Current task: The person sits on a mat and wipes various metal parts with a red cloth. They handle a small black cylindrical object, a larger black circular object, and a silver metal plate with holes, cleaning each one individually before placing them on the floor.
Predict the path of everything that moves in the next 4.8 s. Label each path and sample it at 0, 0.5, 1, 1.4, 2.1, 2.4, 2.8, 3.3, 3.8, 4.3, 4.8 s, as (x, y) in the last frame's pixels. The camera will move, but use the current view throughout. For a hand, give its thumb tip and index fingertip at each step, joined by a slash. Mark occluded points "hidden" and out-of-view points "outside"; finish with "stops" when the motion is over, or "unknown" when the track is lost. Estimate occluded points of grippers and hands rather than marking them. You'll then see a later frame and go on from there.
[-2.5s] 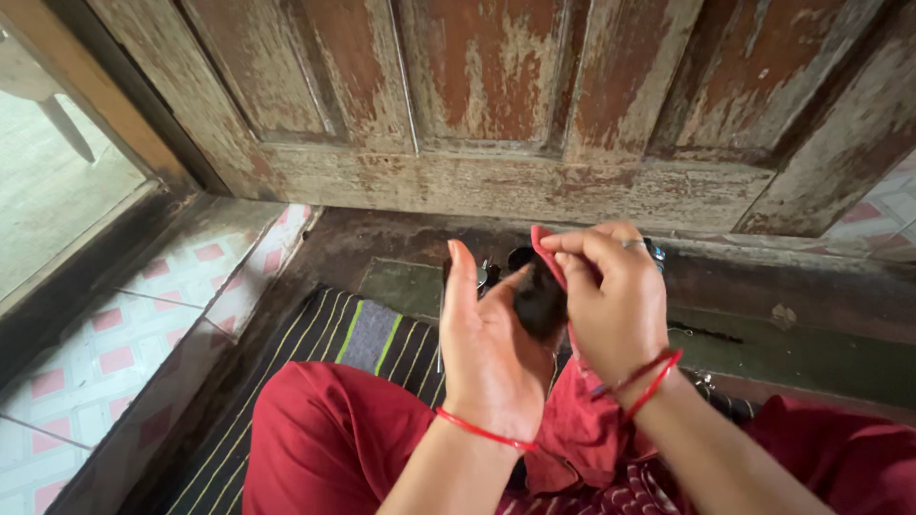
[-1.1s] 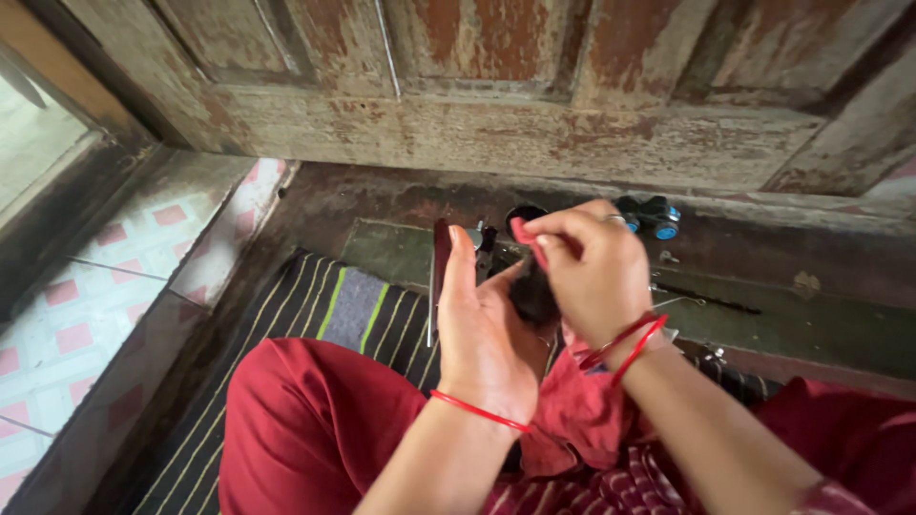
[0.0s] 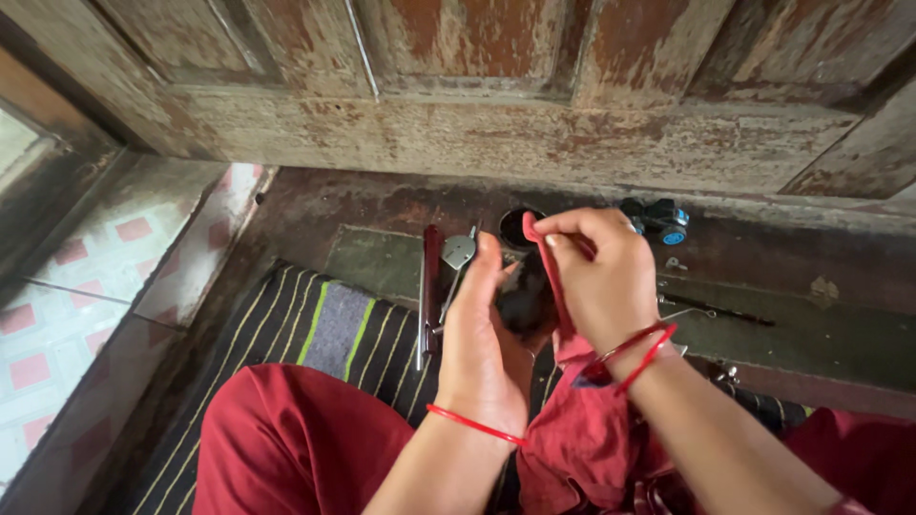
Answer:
red cloth: (577, 408) (562, 454) (567, 485) (586, 455) (551, 469) (558, 473) (565, 461) (584, 473) (584, 422) (588, 414) (594, 422)
small black metal part: (525, 298) (508, 296) (490, 294) (515, 311) (475, 289) (477, 293) (488, 292) (506, 292) (540, 285) (553, 286) (550, 295)
left hand: (479, 245)/(522, 255) (490, 259)/(512, 263) (433, 237)/(507, 246) (464, 233)/(532, 262) (414, 257)/(468, 255) (440, 264)/(488, 267) (485, 259)/(516, 247) (475, 253)/(521, 277) (545, 291)/(545, 252) (546, 311)/(540, 257) (554, 306)/(540, 248)
right hand: (552, 234)/(546, 224) (521, 298)/(507, 267) (556, 363)/(534, 339) (528, 278)/(505, 253) (508, 359)/(495, 337) (547, 346)/(503, 298) (518, 315)/(519, 309) (563, 312)/(551, 276) (565, 274)/(562, 255) (573, 270)/(559, 257) (575, 263)/(556, 245)

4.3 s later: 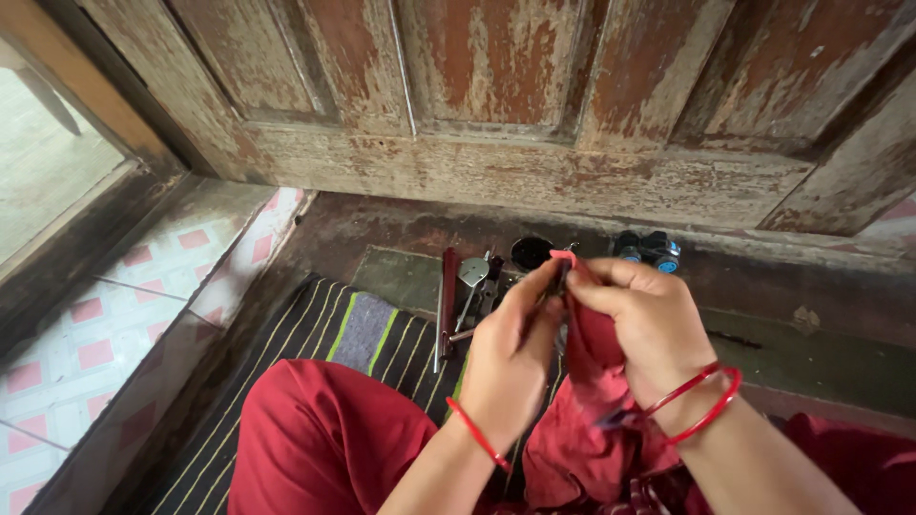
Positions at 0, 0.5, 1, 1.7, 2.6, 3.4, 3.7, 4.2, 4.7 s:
red cloth: (587, 401) (590, 402) (585, 401) (563, 427) (578, 430) (579, 429) (596, 410) (581, 424) (579, 411)
small black metal part: (560, 293) (556, 299) (555, 308) (524, 298) (539, 299) (536, 300) (568, 310) (548, 305) (540, 319)
left hand: (553, 312)/(549, 270) (559, 307)/(549, 262) (561, 333)/(553, 275) (508, 292)/(509, 272) (521, 287)/(537, 278) (509, 286)/(524, 275) (547, 298)/(570, 294) (531, 302)/(543, 294) (535, 317)/(525, 302)
right hand: (576, 281)/(565, 271) (576, 272)/(563, 259) (581, 291)/(564, 293) (550, 316)/(543, 299) (558, 312)/(554, 296) (569, 321)/(556, 302) (605, 254)/(599, 246) (565, 313)/(553, 294) (563, 299)/(550, 284)

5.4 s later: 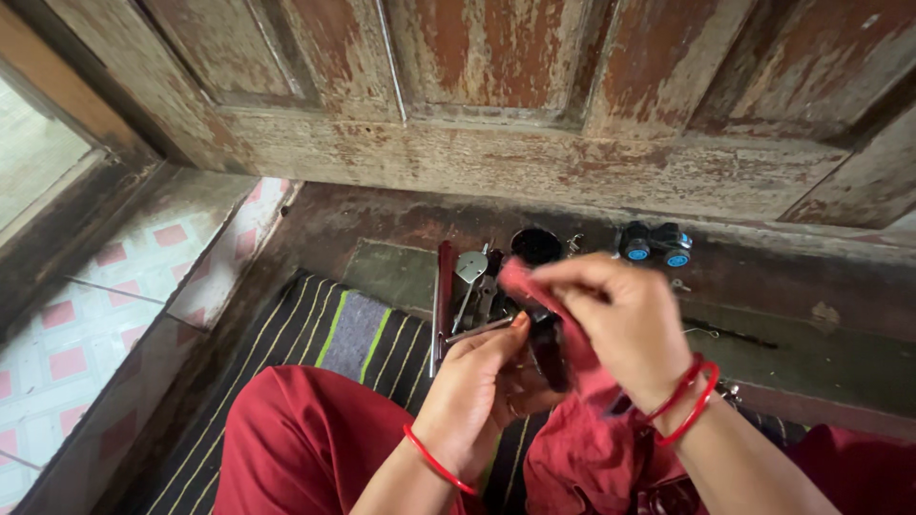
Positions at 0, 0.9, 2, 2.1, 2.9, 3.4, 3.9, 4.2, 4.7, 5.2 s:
red cloth: (587, 415) (583, 455) (596, 448) (585, 446) (586, 444) (602, 465) (616, 469) (608, 468) (592, 485) (586, 484)
small black metal part: (548, 348) (525, 342) (573, 342) (548, 327) (533, 314) (555, 319) (577, 334) (548, 328) (536, 342) (547, 351)
left hand: (520, 319)/(534, 338) (510, 318)/(522, 312) (539, 323)/(559, 329) (521, 301)/(534, 320) (506, 299)/(521, 296) (526, 303)/(546, 301) (544, 313)/(571, 319) (522, 299)/(551, 315) (509, 315)/(543, 332) (521, 325)/(550, 328)
right hand: (566, 294)/(546, 279) (555, 363)/(543, 340) (607, 315)/(580, 286) (571, 324)/(562, 305) (565, 338)/(552, 320) (582, 338)/(571, 315) (598, 329)/(584, 311) (590, 354)/(578, 331) (576, 355)/(557, 344) (583, 337)/(569, 328)

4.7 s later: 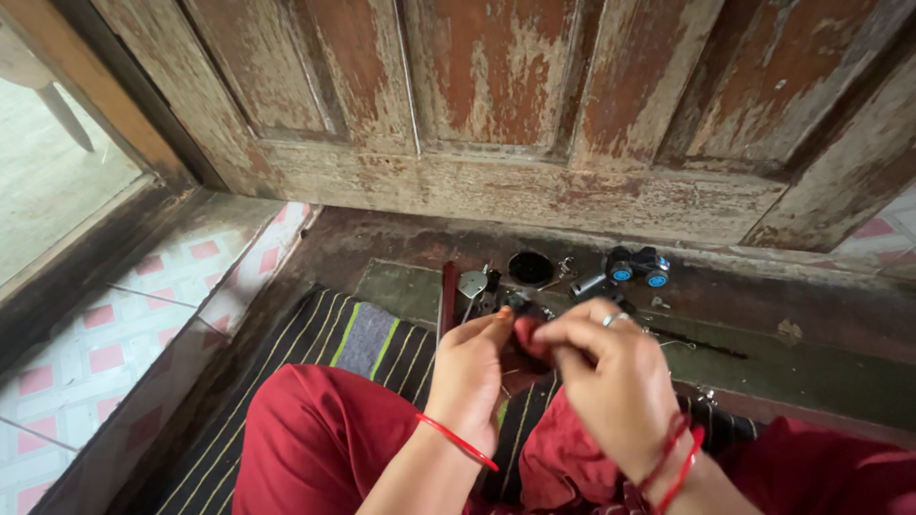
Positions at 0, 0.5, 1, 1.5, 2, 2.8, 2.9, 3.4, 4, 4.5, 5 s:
red cloth: (565, 441) (561, 440) (561, 442) (572, 440) (562, 441) (584, 449) (587, 447) (587, 450) (604, 420) (619, 413) (597, 427)
small black metal part: (525, 336) (534, 344) (532, 343) (544, 380) (499, 333) (518, 317) (518, 314) (516, 315) (524, 318) (531, 320) hidden
round black dish-shaped cover: (530, 267) (530, 267) (530, 267) (530, 267) (530, 267) (530, 267) (530, 267) (530, 267) (548, 258) (560, 253) (531, 300)
left hand: (503, 313)/(531, 328) (513, 322)/(537, 325) (505, 314)/(533, 322) (541, 362)/(553, 353) (499, 347)/(502, 336) (514, 333)/(503, 309) (519, 334)/(506, 315) (511, 355)/(499, 338) (546, 290)/(554, 249) (549, 280)/(542, 262) (521, 300)/(513, 290)
right hand: (555, 340)/(540, 330) (560, 326)/(549, 318) (564, 335)/(547, 324) (563, 337)/(539, 328) (559, 380)/(550, 364) (566, 352)/(561, 344) (571, 346)/(577, 344) (563, 359)/(573, 343) (570, 353)/(573, 344) (572, 350)/(575, 341) (580, 318)/(587, 325)

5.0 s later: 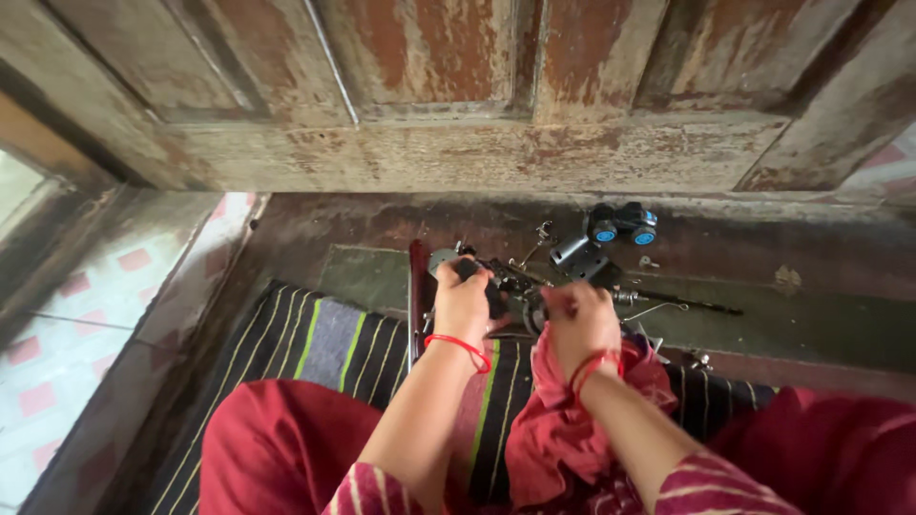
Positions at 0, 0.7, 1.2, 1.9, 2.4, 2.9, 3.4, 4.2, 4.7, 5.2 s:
red cloth: (572, 408) (570, 468) (603, 485) outside outside outside outside (574, 463) (568, 460) (551, 454)
round black dish-shaped cover: (479, 286) (517, 326) (532, 282) (470, 196) (463, 203) (461, 211) (504, 266) (523, 312) (522, 320) (502, 309)
left hand: (483, 276)/(473, 264) (480, 252)/(526, 249) (482, 191)/(536, 170) (382, 126)/(465, 127) (358, 128)/(450, 126) (359, 148)/(458, 137) (409, 194)/(502, 180) (441, 211)/(508, 204) (458, 241)/(514, 229) (449, 238)/(498, 226)
right hand: (546, 291)/(555, 296) (544, 271)/(532, 251) (548, 194)/(515, 172) (507, 238)/(480, 214) (504, 248)/(475, 224) (487, 281)/(450, 275) (482, 321)/(449, 288) (558, 247)/(548, 228) (541, 239)/(534, 222) (532, 250)/(520, 235)

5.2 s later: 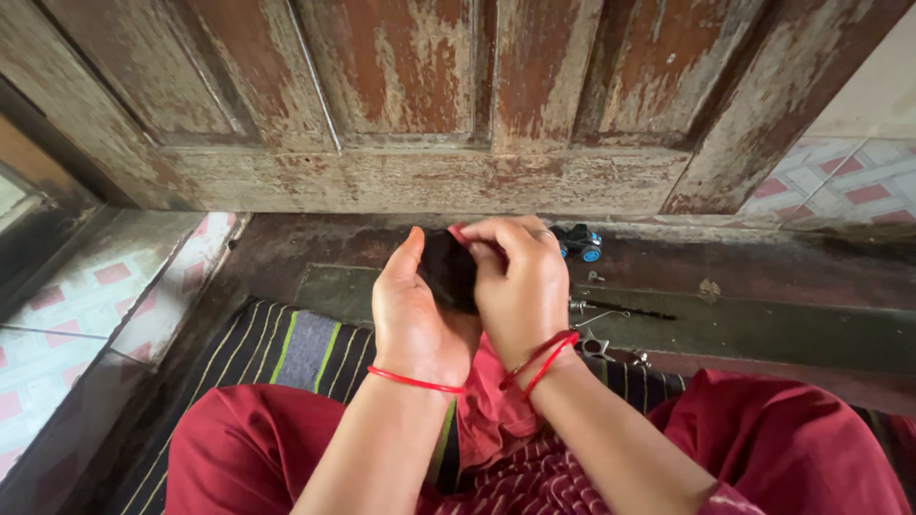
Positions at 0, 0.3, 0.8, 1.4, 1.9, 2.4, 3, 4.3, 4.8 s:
red cloth: (491, 393) (479, 406) (492, 397) (495, 395) (488, 403) (476, 423) (484, 409) (474, 430) (480, 421)
round black dish-shaped cover: (449, 269) (426, 268) (456, 272) (450, 251) (442, 250) (448, 244) (417, 258) (429, 245) (433, 236)
left hand: (414, 235)/(452, 225) (401, 218)/(426, 235) (439, 239)/(452, 232) (387, 213)/(447, 208) (346, 203)/(455, 209) (339, 199)/(437, 216) (348, 214)/(421, 220) (374, 230)/(446, 228) (378, 222)/(439, 221)
right hand: (476, 241)/(467, 229) (450, 291)/(442, 274) (472, 227)/(463, 217) (459, 274)/(465, 209) (450, 275)/(459, 211) (426, 317)/(425, 245) (433, 290)/(431, 229) (417, 325)/(406, 270) (432, 295)/(426, 232)

